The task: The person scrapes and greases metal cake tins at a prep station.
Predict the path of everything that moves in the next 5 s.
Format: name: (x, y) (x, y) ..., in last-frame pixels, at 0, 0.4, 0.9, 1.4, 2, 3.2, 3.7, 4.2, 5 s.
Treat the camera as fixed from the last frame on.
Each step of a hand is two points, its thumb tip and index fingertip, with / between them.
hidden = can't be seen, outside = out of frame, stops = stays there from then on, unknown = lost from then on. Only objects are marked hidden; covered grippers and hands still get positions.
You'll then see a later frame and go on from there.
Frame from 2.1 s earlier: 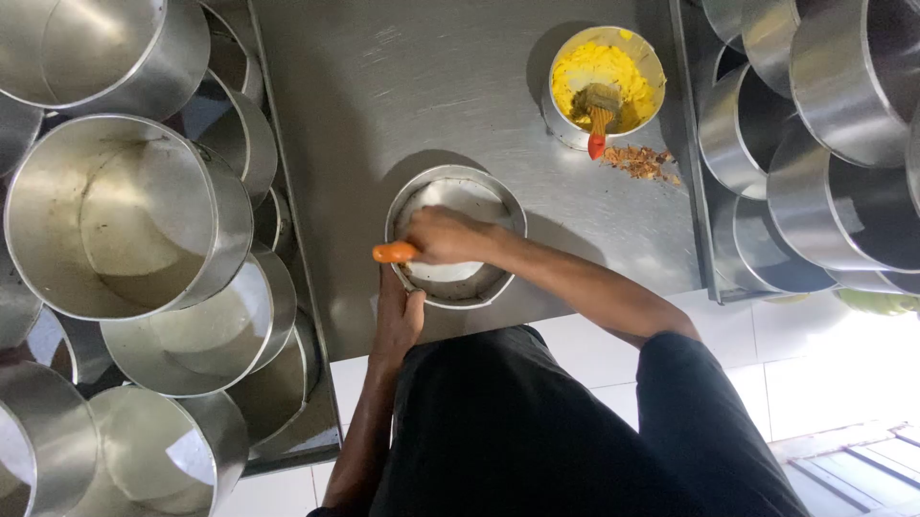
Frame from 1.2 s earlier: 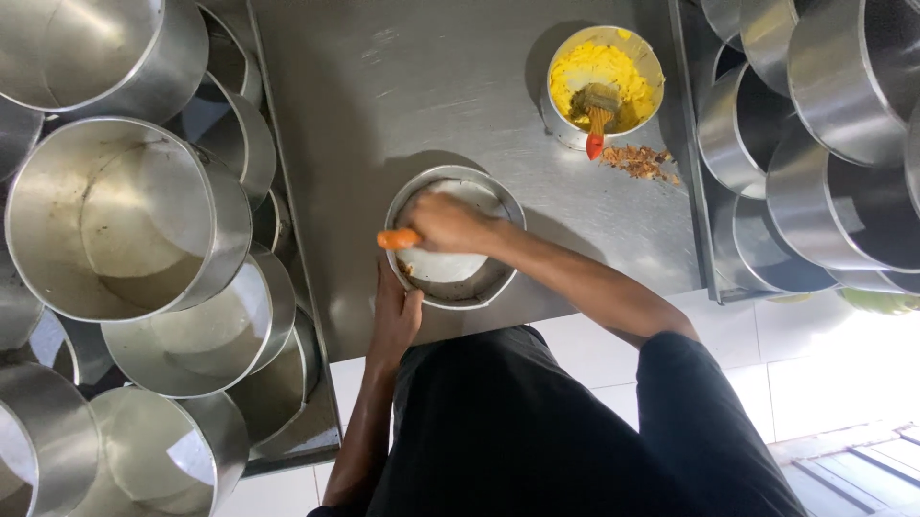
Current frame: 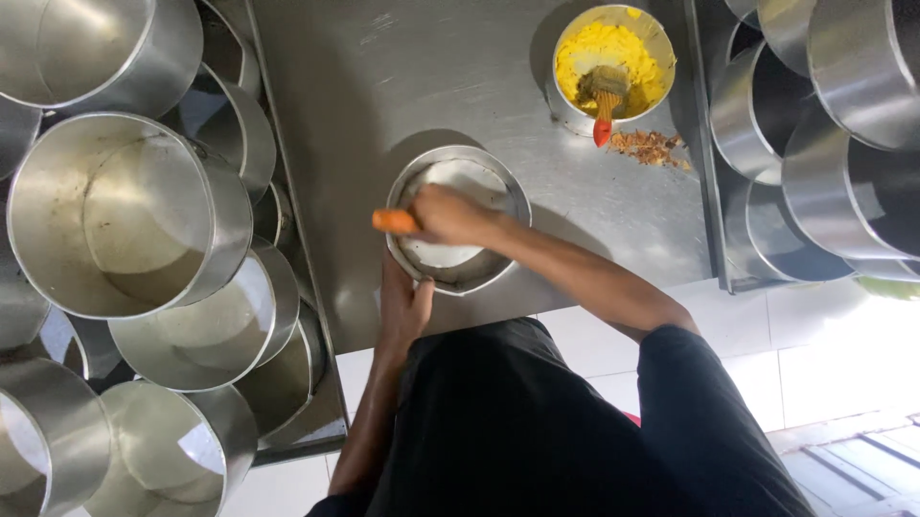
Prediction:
metal scraper with orange handle: (417, 223) (423, 223) (423, 222) (429, 201) (415, 236) (465, 234) (469, 187) (408, 243) (405, 237)
left hand: (426, 280)/(397, 230) (414, 266)/(399, 223) (411, 270)/(392, 221) (434, 286)/(408, 245) (424, 281)/(401, 234) (414, 271)/(401, 231) (417, 262)/(391, 227) (415, 275)/(405, 240) (409, 273)/(385, 232)
right hand: (402, 232)/(421, 226) (409, 233)/(423, 225) (422, 229)/(430, 223) (436, 204)/(445, 200) (419, 237)/(411, 230) (460, 242)/(473, 246) (471, 204)/(488, 204) (416, 251)/(433, 243) (408, 238)/(417, 231)

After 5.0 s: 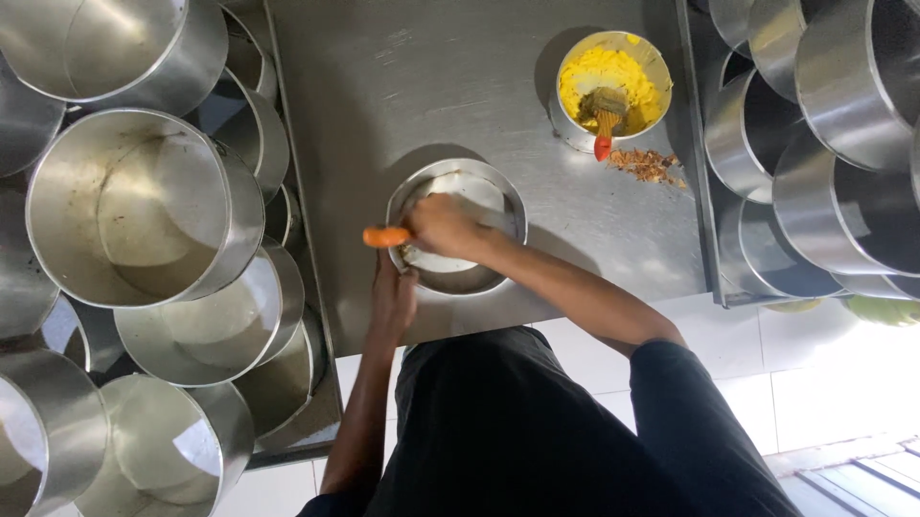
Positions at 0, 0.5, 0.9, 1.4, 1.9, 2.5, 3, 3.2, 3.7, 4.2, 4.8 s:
small round metal cake tin: (456, 227) (452, 235) (459, 245) (461, 242) (462, 244) (458, 246) (455, 245) (454, 243) (461, 246) (458, 247) (445, 229)
metal scraper with orange handle: (407, 236) (404, 226) (411, 235) (418, 229) (430, 261) (432, 289) (462, 292) (472, 233) (496, 224) (510, 241) (525, 230)
left hand: (410, 270)/(388, 230) (408, 275)/(386, 234) (404, 281)/(392, 234) (400, 263)/(384, 229) (398, 264)/(388, 223) (390, 264)/(385, 227) (389, 259)/(383, 222) (393, 253)/(373, 227) (412, 259)/(399, 269) (405, 264)/(394, 270) (390, 244)/(383, 223)
right hand: (410, 237)/(419, 230) (403, 231)/(415, 227) (409, 242)/(419, 238) (409, 237)/(423, 235) (420, 262)/(428, 260) (438, 289)/(444, 279) (456, 298)/(469, 292) (460, 244)/(465, 234) (488, 229)/(490, 222) (513, 255)/(506, 236) (552, 259)/(540, 230)

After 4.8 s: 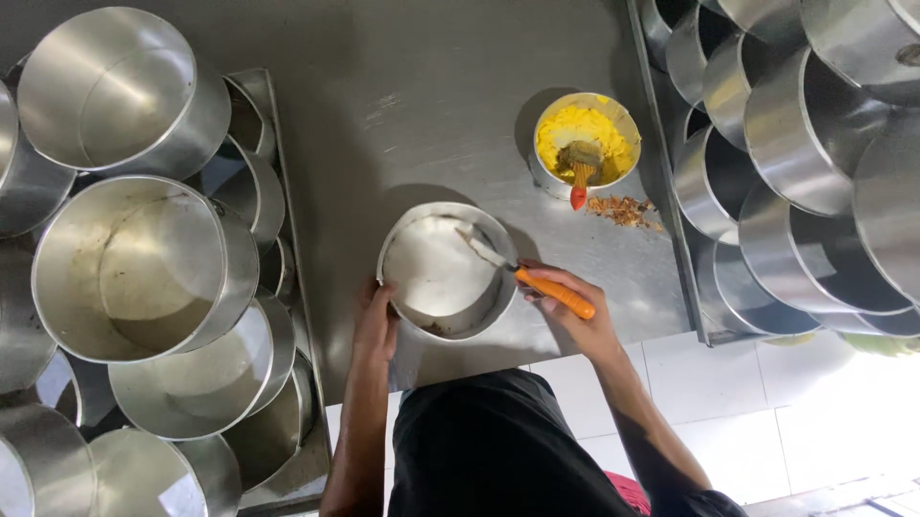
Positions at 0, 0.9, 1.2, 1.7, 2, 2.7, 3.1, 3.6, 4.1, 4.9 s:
small round metal cake tin: (446, 270) (412, 241) (444, 239) (448, 242) (438, 249) (430, 237) (481, 236) (639, 262) (661, 268) (549, 204)
metal scraper with orange handle: (519, 273) (552, 264) (527, 251) (481, 245) (484, 248) (498, 246) (548, 270) (671, 329) (687, 351) (681, 326)
left hand: (392, 285)/(386, 266) (386, 283)/(345, 255) (436, 294)/(381, 260) (435, 295)/(385, 261) (420, 299)/(372, 263) (402, 293)/(357, 250) (456, 300)/(411, 248) (586, 335)/(597, 271) (600, 311)/(633, 303) (494, 285)/(452, 225)
right hand: (545, 300)/(533, 273) (592, 294)/(574, 262) (538, 265)/(536, 248) (469, 259)/(470, 229) (477, 266)/(476, 241) (513, 289)/(499, 274) (552, 308)/(555, 283) (683, 343)/(685, 326) (701, 363)/(699, 345) (724, 352)/(712, 333)

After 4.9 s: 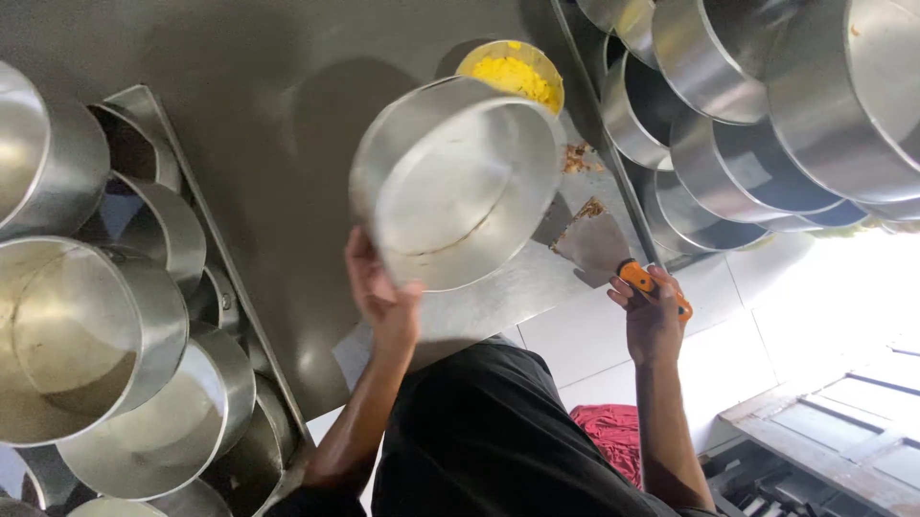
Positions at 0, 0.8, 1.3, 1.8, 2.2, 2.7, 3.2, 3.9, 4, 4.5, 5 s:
small round metal cake tin: (456, 184) (334, 238) (331, 242) (345, 250) (356, 261) (367, 265) (367, 266) (375, 261) (382, 262) stops
metal scraper with orange handle: (627, 269) (538, 297) (556, 274) (541, 248) (551, 250) (541, 251) stops
pastry brush with red-tipped handle: (502, 134) (502, 134) (502, 134) (502, 134) (502, 134) (502, 131) (522, 87) (495, 161) (467, 208) (413, 265) (381, 288)
left hand: (420, 281)/(361, 229) (303, 310)/(290, 288) (301, 312)/(293, 295) (315, 312)/(291, 290) (313, 311)/(312, 300) (323, 310)/(314, 297) (325, 316)/(315, 298) (333, 301)/(322, 286) (339, 300)/(329, 284) (348, 300)/(343, 287) (342, 300)/(343, 289)
right hand: (667, 287)/(654, 270) (560, 328)/(542, 310) (571, 294)/(555, 277) (557, 288)/(540, 261) (548, 300)/(546, 254) (497, 166)/(492, 146) (523, 100)/(514, 84) (511, 151)/(511, 141) (478, 194)/(474, 181) (404, 276)/(391, 275) (383, 297)/(355, 298)

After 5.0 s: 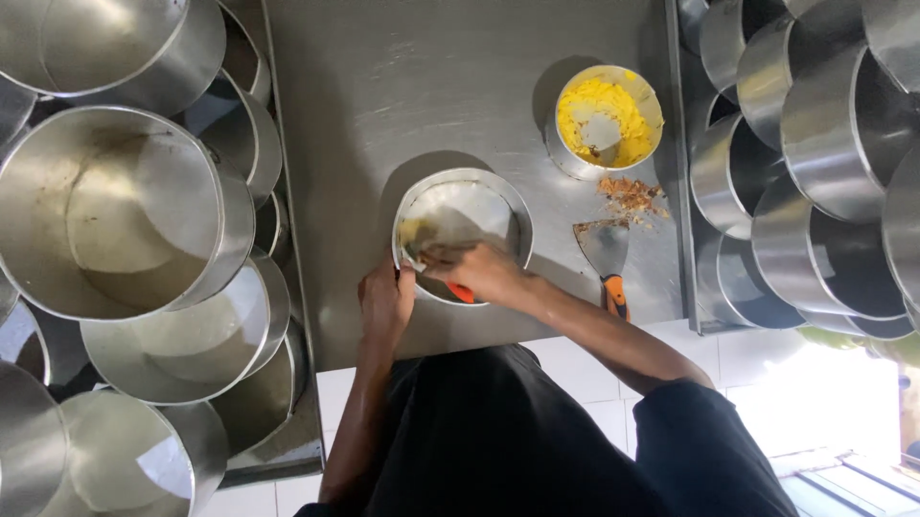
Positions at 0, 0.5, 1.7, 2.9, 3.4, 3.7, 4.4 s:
pastry brush with red-tipped handle: (436, 261) (494, 219) (481, 224) (466, 260) (454, 253) (466, 237) (495, 255)
left hand: (406, 262)/(406, 251) (406, 261)/(388, 230) (411, 258)/(398, 228) (402, 262)/(389, 231) (401, 261)/(390, 230) (401, 263)/(392, 231) (403, 257)/(398, 229)
right hand: (447, 272)/(421, 264) (491, 243)/(486, 237) (485, 256)/(487, 256) (456, 264)/(473, 259) (447, 246)/(444, 256) (472, 252)/(456, 253) (501, 263)/(481, 244)

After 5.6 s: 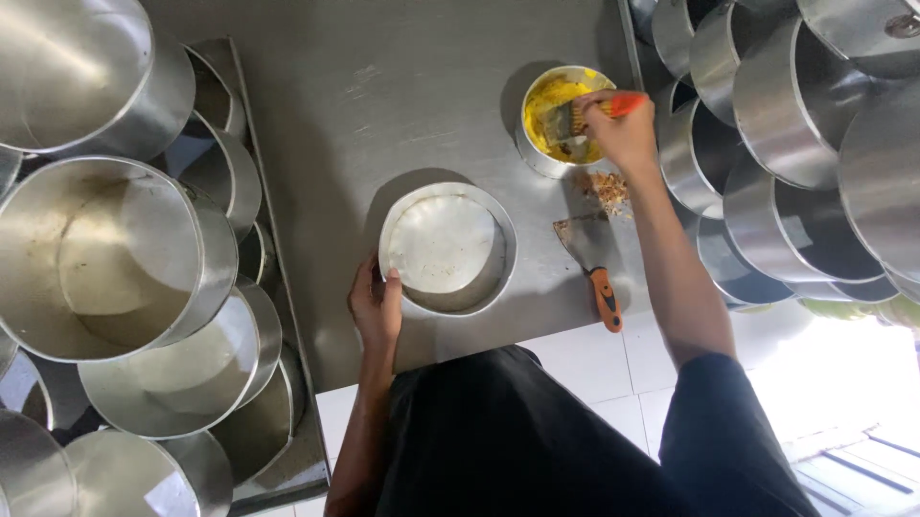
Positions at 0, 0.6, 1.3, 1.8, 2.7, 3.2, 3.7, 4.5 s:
small round metal cake tin: (447, 248) (456, 247) (419, 233) (427, 226) (429, 230) (437, 239) (418, 253) (409, 272)
pastry brush with red-tipped handle: (586, 112) (571, 122) (546, 188) (456, 245) (460, 251) (444, 293) (473, 246) (434, 308)
left hand: (393, 270)/(380, 249) (395, 256)/(387, 248) (366, 258)/(342, 216) (408, 277)/(359, 214) (414, 289)/(367, 221) (420, 305)/(375, 245) (413, 317)/(378, 276) (418, 332)/(343, 270)
right hand: (587, 103)/(579, 104) (567, 115)/(567, 109) (557, 182)/(545, 174) (457, 243)/(447, 237) (462, 255)/(447, 248) (452, 298)/(442, 292) (469, 248)/(453, 240) (438, 311)/(425, 306)

